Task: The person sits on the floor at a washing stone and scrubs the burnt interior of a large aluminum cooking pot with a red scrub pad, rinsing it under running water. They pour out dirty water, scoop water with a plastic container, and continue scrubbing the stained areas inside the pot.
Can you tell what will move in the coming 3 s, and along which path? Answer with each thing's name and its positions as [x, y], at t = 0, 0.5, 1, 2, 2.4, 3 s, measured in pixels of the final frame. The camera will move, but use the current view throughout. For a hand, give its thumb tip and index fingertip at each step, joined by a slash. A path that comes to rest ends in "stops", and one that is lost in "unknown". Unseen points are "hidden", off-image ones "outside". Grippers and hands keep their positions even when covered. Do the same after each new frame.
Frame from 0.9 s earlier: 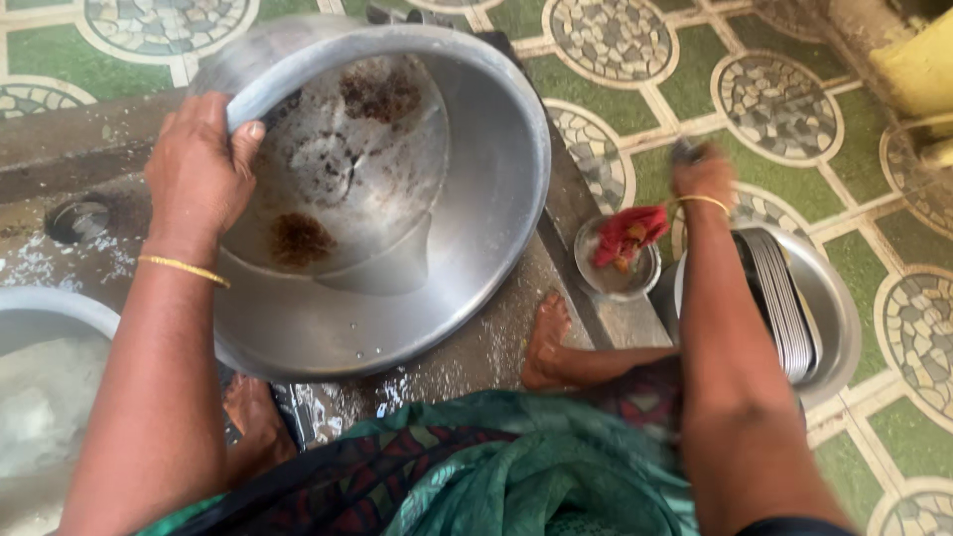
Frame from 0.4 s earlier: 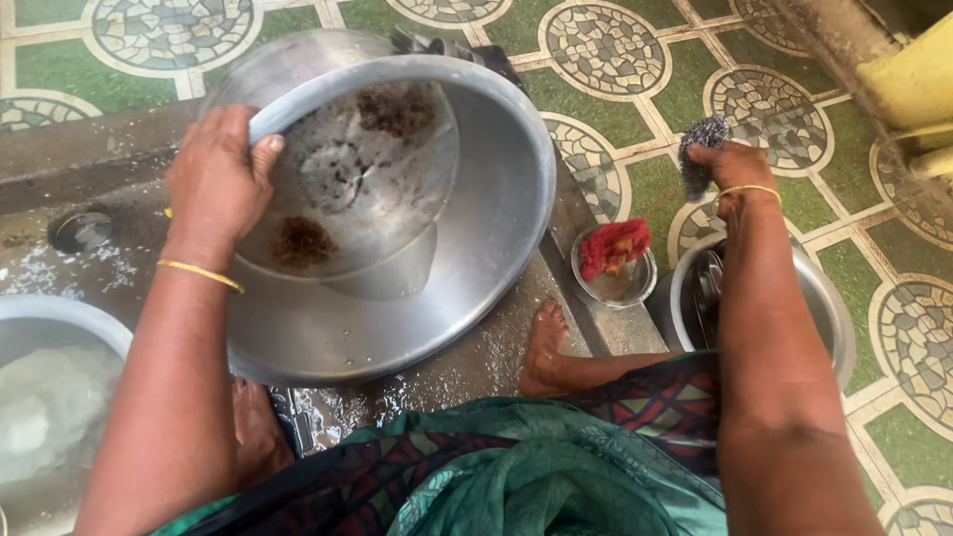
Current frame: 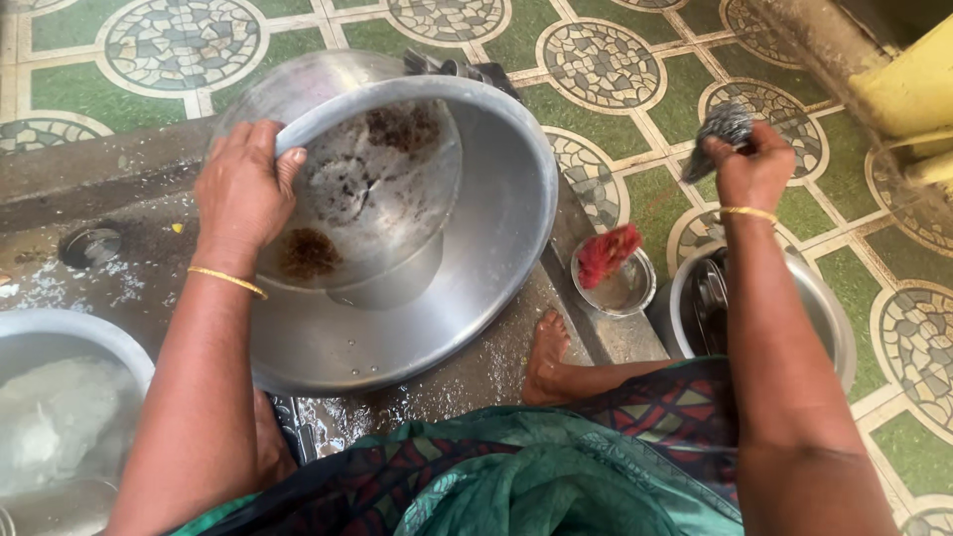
steel wool scrubber: [721, 134] [553, 180] [422, 205] [370, 200] [367, 187] [341, 183]
red scrub pad: [608, 255] [589, 265] [544, 272] [443, 288] [464, 308] [430, 282]
left hand: [300, 154]/[278, 134] [285, 172]/[323, 133] [348, 212]/[341, 162] [340, 208]/[344, 183] [344, 200]/[344, 175] [317, 206]/[309, 183]
right hand: [706, 151]/[714, 138] [556, 195]/[564, 165] [433, 230]/[420, 214] [407, 208]/[402, 177] [515, 200]/[499, 185] [442, 321]/[434, 285]

